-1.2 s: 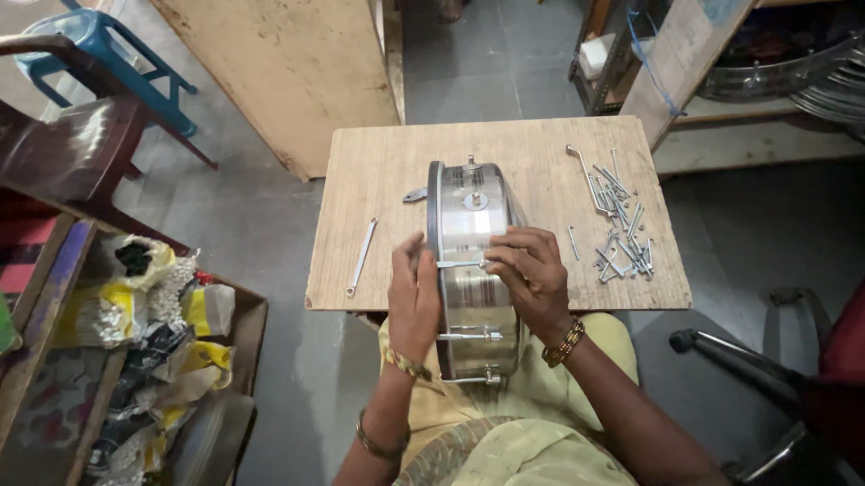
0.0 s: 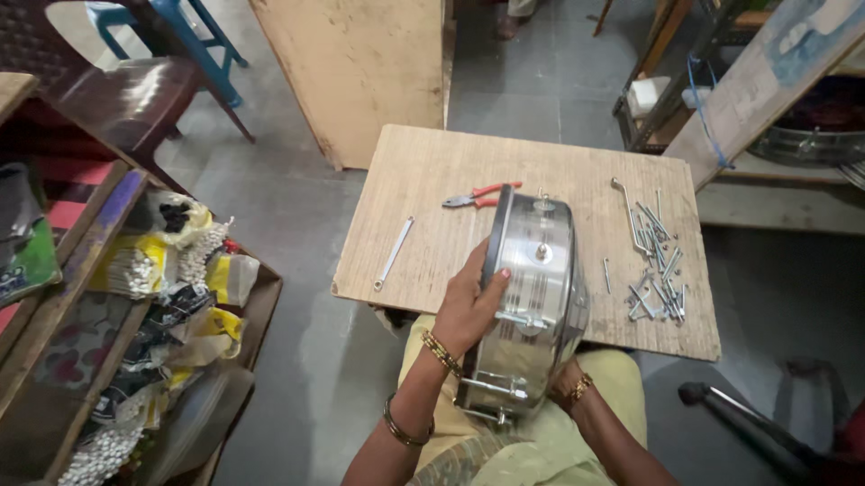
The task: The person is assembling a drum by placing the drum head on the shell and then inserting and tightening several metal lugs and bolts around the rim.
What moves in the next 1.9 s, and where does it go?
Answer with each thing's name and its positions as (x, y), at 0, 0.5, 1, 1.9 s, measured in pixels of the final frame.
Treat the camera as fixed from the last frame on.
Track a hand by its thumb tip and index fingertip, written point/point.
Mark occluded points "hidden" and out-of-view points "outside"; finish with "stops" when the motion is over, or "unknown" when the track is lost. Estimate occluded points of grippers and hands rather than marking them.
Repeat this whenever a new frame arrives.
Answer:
steel drum with black rim: (527, 304) (533, 270) (525, 265) (559, 253)
left hand: (504, 272)/(493, 236) (497, 282)/(482, 258) (515, 256)/(498, 216) (524, 246)/(506, 209)
right hand: (537, 317)/(512, 325) (579, 267)/(550, 271) (593, 320)/(582, 321) (642, 345)/(651, 334)

